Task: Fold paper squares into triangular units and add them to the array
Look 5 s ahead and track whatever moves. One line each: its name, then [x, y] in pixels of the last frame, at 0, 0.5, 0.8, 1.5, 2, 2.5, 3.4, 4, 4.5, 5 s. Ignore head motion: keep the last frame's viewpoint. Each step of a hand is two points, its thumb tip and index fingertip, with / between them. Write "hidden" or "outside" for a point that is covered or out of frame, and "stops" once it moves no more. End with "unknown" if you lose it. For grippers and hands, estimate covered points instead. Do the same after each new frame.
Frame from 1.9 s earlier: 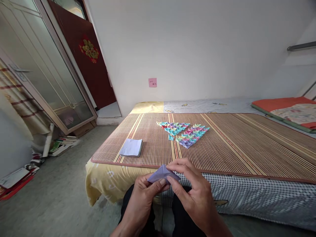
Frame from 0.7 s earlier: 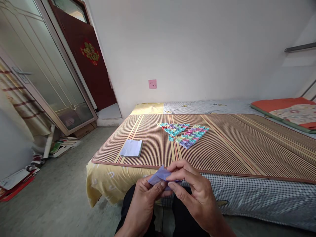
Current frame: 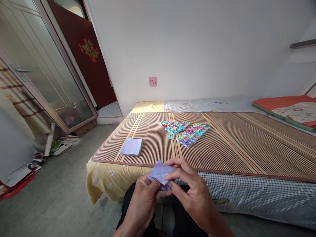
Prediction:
lavender origami paper: [161, 173] [162, 168] [161, 167] [161, 166] [161, 169] [163, 173] [164, 168] stops
left hand: [168, 176]/[171, 174] [163, 172]/[164, 170] [162, 171]/[163, 171] [170, 168]/[166, 168] [168, 170]/[164, 168] [167, 174]/[163, 164] [168, 170]/[169, 171] [165, 166]/[163, 166] [164, 167]/[160, 167] [167, 170]/[165, 173]
right hand: [171, 179]/[166, 182] [175, 179]/[167, 180] [175, 177]/[167, 178] [175, 176]/[167, 178] [172, 166]/[170, 169] [171, 168]/[170, 170] [166, 169]/[169, 176] [170, 167]/[171, 177] [163, 174]/[166, 181] [162, 171]/[163, 172]

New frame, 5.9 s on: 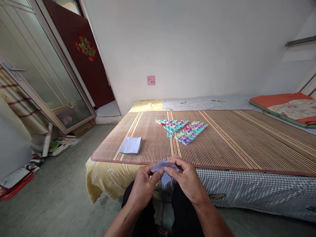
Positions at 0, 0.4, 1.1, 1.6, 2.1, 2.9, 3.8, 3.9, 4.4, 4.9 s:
lavender origami paper: [165, 168] [167, 165] [163, 180] [161, 174] [165, 169] [162, 170] [162, 170] [163, 171] [166, 169] [168, 170]
left hand: [166, 168]/[170, 169] [165, 167]/[160, 163] [158, 164]/[170, 167] [164, 167]/[168, 164] [160, 163]/[166, 163] [167, 167]/[168, 164] [168, 166]/[170, 166] [170, 167]/[173, 167] [168, 169]/[169, 176] [164, 170]/[167, 181]
right hand: [164, 166]/[165, 170] [166, 161]/[167, 165] [175, 178]/[166, 181] [170, 177]/[163, 179] [170, 172]/[169, 177] [167, 171]/[169, 178] [168, 164]/[165, 167] [170, 163]/[168, 169] [171, 160]/[170, 167] [171, 160]/[170, 168]

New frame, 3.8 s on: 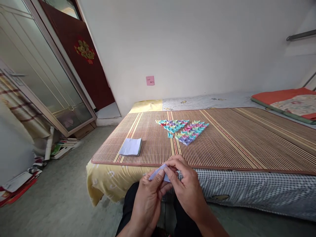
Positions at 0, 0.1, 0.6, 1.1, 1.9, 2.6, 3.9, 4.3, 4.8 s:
lavender origami paper: [161, 173] [162, 174] [166, 172] [168, 173] [162, 172] [164, 179] [168, 184] [165, 177] [168, 177]
left hand: [167, 169]/[170, 168] [170, 170]/[172, 170] [168, 172]/[168, 179] [163, 173]/[167, 184] [166, 173]/[165, 178] [174, 179]/[167, 188] [174, 187]/[169, 193] [167, 176]/[164, 181] [163, 173]/[164, 185]
right hand: [168, 166]/[164, 170] [169, 165]/[167, 172] [171, 162]/[170, 170] [170, 162]/[170, 170] [161, 176]/[164, 175] [168, 173]/[170, 177] [169, 166]/[174, 182] [164, 176]/[173, 185] [166, 170]/[171, 179]

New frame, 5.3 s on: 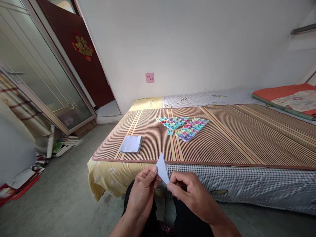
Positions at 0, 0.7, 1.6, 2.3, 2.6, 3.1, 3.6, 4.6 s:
lavender origami paper: [162, 169] [167, 171] [164, 171] [160, 174] [161, 175] [163, 179] [164, 178] [164, 183]
left hand: [159, 166]/[158, 175] [161, 166]/[162, 181] [164, 171]/[162, 170] [155, 172]/[163, 175] [154, 173]/[162, 179] [157, 178]/[168, 182] [166, 174]/[167, 176] [155, 187]/[163, 190]
right hand: [167, 185]/[176, 195] [167, 170]/[169, 171] [166, 168]/[162, 166] [167, 169]/[164, 165] [168, 166]/[166, 173] [167, 168]/[167, 173] [171, 172]/[166, 176] [173, 183]/[176, 186]

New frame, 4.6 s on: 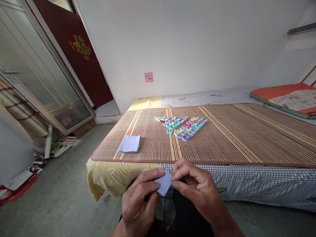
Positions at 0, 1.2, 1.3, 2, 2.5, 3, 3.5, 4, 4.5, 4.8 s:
lavender origami paper: [163, 182] [166, 182] [166, 181] [165, 176] [165, 175] [165, 173] [166, 174] [168, 175] [167, 175] [170, 176]
left hand: [154, 186]/[162, 189] [163, 169]/[162, 179] [163, 169]/[161, 179] [163, 169]/[163, 177] [160, 165]/[159, 174] [167, 166]/[166, 172] [170, 171]/[164, 181] [167, 168]/[168, 180] [172, 173]/[170, 185] [169, 167]/[176, 188]
right hand: [172, 182]/[175, 185] [172, 172]/[171, 177] [171, 171]/[170, 177] [168, 172]/[166, 171] [172, 167]/[171, 173] [173, 169]/[175, 178] [168, 166]/[167, 172] [168, 163]/[168, 171] [162, 164]/[164, 173] [165, 162]/[166, 173]

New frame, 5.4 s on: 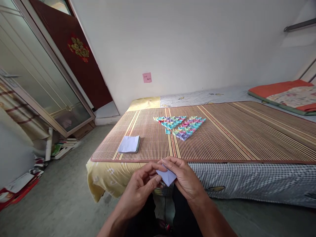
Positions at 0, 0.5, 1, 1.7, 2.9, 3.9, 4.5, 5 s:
lavender origami paper: [167, 176] [158, 167] [155, 171] [156, 175] [161, 178] [168, 174] [165, 171] [159, 163]
left hand: [164, 174]/[167, 173] [154, 168]/[155, 168] [152, 165]/[154, 167] [156, 168]/[155, 175] [157, 166]/[155, 176] [164, 171]/[161, 181] [160, 170]/[159, 180] [157, 166]/[158, 174]
right hand: [162, 159]/[158, 164] [163, 173]/[160, 165] [161, 167]/[160, 171] [162, 169]/[162, 175] [161, 166]/[165, 177] [161, 168]/[170, 177] [159, 169]/[165, 176] [157, 165]/[161, 172]

